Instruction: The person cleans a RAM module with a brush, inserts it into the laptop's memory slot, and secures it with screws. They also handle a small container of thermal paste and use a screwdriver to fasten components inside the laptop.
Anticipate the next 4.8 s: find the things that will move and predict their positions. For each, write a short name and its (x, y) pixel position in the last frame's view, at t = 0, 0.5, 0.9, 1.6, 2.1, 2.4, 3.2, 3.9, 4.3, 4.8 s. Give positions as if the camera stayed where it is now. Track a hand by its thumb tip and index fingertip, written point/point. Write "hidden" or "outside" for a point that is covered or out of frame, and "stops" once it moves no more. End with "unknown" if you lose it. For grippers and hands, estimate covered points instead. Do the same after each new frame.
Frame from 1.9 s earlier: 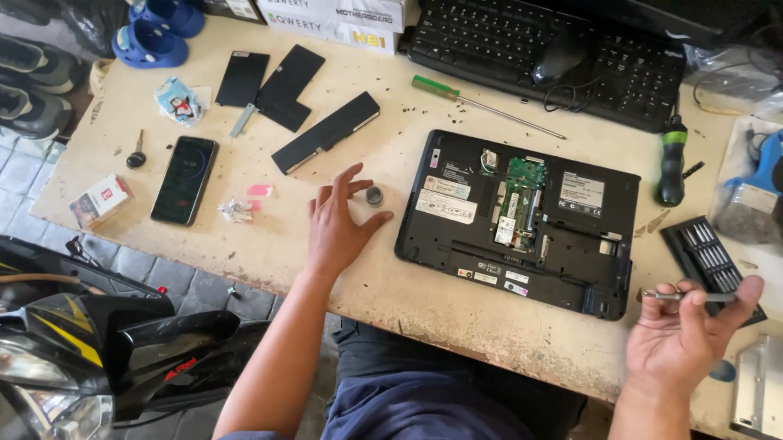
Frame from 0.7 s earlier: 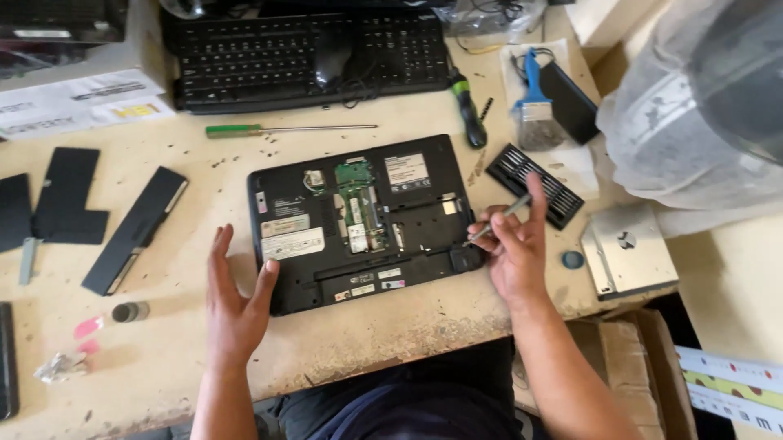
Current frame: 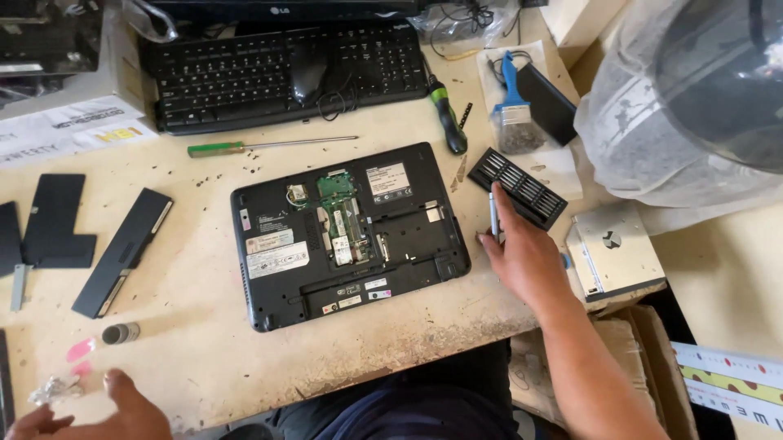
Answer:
small grey thermal paste jar: (120, 332) (120, 332) (120, 332) (298, 347) (311, 383) (321, 406) (331, 396) (326, 393) (324, 398) (322, 403)
blue jar cap: (566, 260) (566, 260) (570, 256) (377, 318) (363, 337) (377, 338) (384, 339) (394, 340) (386, 338) (384, 339)
silver precision screwdriver: (494, 218) (478, 241) stops
right hand: (483, 238)/(497, 181) (533, 263)/(550, 233) (557, 262)/(564, 229) (379, 336)/(388, 315) (368, 358)/(372, 328) (381, 356)/(372, 317) (389, 359)/(378, 324) (401, 355)/(389, 325) (392, 358)/(383, 319) (389, 360)/(379, 320)

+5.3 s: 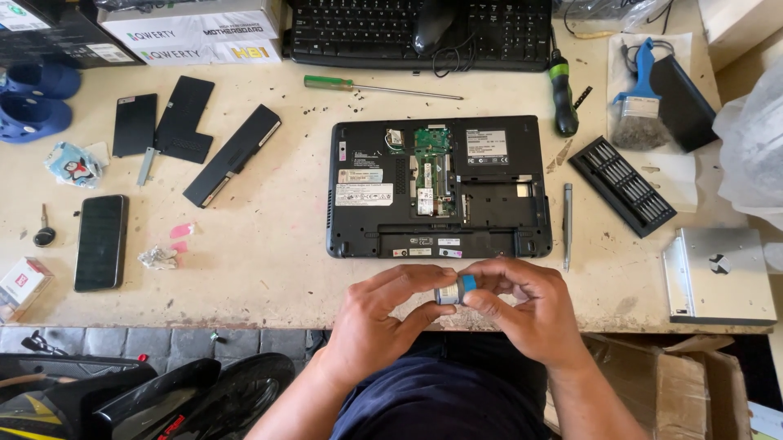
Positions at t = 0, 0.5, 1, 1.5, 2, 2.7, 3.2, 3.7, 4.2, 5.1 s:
small grey thermal paste jar: (448, 293) (450, 293) (455, 298) (453, 296) (450, 280) (454, 275) (448, 261) (444, 232) (457, 232) (288, 202)
blue jar cap: (467, 286) (470, 290) (471, 298) (470, 293) (466, 279) (477, 271) (480, 248) (482, 223) (477, 230) (291, 188)
left hand: (453, 310)/(451, 275) (452, 307)/(456, 279) (452, 310)/(459, 285) (452, 305)/(458, 280) (450, 296)/(454, 266) (457, 292)/(459, 258) (453, 274)/(456, 245) (442, 255)/(441, 220) (455, 225)/(452, 240) (296, 204)/(292, 197)
right hand: (467, 300)/(464, 276) (491, 271)/(465, 300) (475, 270)/(487, 322) (475, 266)/(478, 311) (475, 275)/(469, 296) (472, 280)/(469, 273) (472, 263)/(472, 262) (471, 243)/(465, 234) (468, 246)/(471, 250) (602, 198)/(594, 208)

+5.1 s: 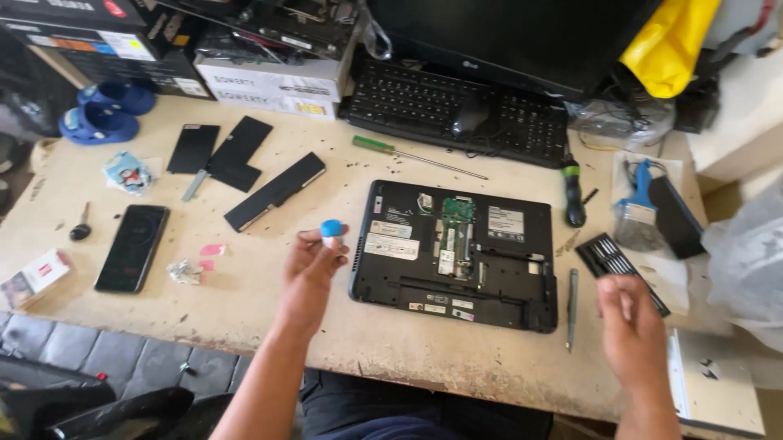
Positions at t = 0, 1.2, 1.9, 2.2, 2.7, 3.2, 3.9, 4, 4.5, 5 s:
small grey thermal paste jar: (333, 241) hidden hidden hidden (278, 260) stops
blue jar cap: (332, 229) (261, 258) stops
silver precision screwdriver: (571, 309) (578, 302) (587, 297) (614, 296) (559, 289) (548, 289) (542, 292) (540, 293) (549, 287) (524, 282)
tiny black screw: hidden hidden hidden hidden hidden (478, 289) (476, 292) (476, 291) (482, 292) (460, 281)
left hand: (335, 243)/(332, 236) (343, 169)/(345, 166) (342, 169)/(344, 170) (410, 253)/(414, 249) (471, 295)/(474, 288) (473, 295)/(469, 286) (472, 296)/(468, 288) (472, 295)/(471, 287) (474, 296)/(478, 289) (453, 284)/(456, 284)
right hand: (607, 285)/(598, 293) (581, 295)/(584, 296) (588, 292)/(591, 294) (614, 293)/(621, 284) (560, 297)/(565, 290) (538, 298)/(545, 295) (531, 302)/(541, 299) (527, 305)/(538, 302) (532, 296)/(542, 291) (514, 288)/(520, 284)

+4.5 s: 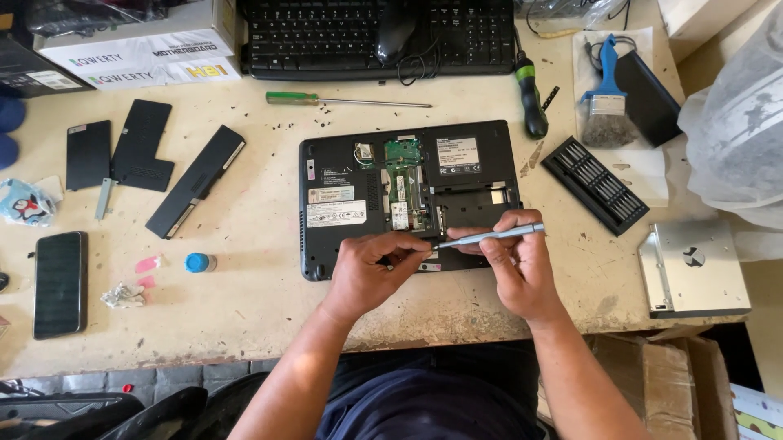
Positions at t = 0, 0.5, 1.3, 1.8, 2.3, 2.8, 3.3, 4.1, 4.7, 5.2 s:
silver precision screwdriver: (492, 236) (467, 234) (469, 247) (467, 249) (462, 257) (517, 241) (520, 243) (513, 249) (504, 255) (493, 259)
tiny black screw: (433, 247) (406, 241) (400, 246) (398, 245) (394, 246) (446, 245) (481, 261) hidden hidden hidden
left hand: (426, 253)/(428, 245) (401, 246)/(403, 246) (392, 248)/(393, 246) (394, 247)/(399, 242) (392, 246)/(399, 239) (373, 240)/(383, 209) (384, 245)/(392, 218) (389, 245)/(396, 223) (349, 169)/(354, 154) (310, 131)/(313, 133)
right hand: (485, 240)/(497, 232) (466, 235)/(474, 227) (470, 249)/(484, 241) (464, 253)/(479, 243) (452, 261)/(474, 254) (516, 239)/(536, 231) (501, 249)/(522, 236) (492, 257)/(494, 246) (502, 255)/(511, 246) (543, 270)/(521, 257)

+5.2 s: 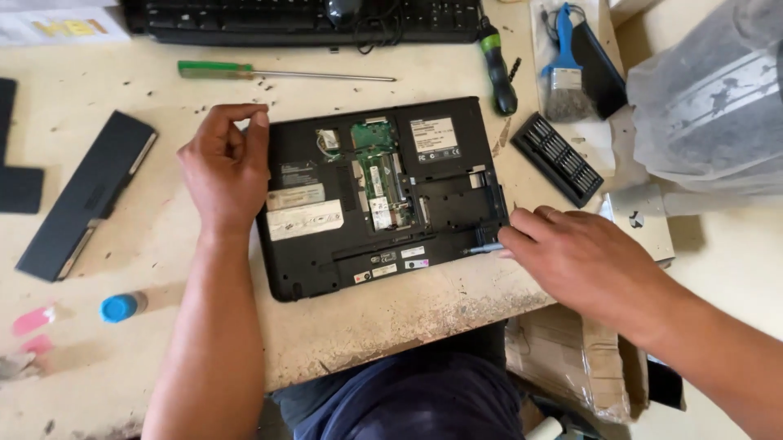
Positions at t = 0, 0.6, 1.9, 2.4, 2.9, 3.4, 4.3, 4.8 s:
left hand: (259, 116)/(262, 117) (261, 111)/(264, 113) (261, 109)/(265, 113) (262, 110)/(266, 113) (262, 109)/(266, 112) (262, 108)/(266, 112) (253, 108)/(256, 107) (195, 119)/(202, 106)
right hand: (540, 255)/(517, 245) (518, 268)/(509, 245) (538, 269)/(496, 254) (526, 259)/(504, 247) (496, 268)/(503, 253) (548, 264)/(489, 245) (539, 262)/(477, 241) (530, 264)/(466, 243)

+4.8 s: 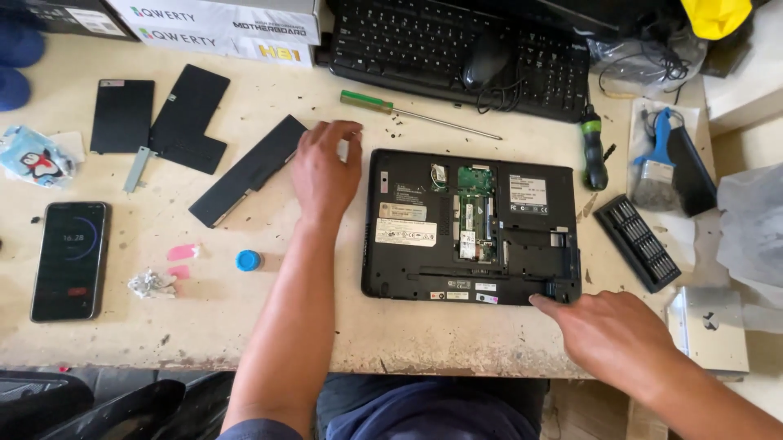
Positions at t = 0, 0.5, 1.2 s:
right hand: (599, 327)/(536, 294) (477, 214)/(452, 182) (398, 148)/(394, 157)

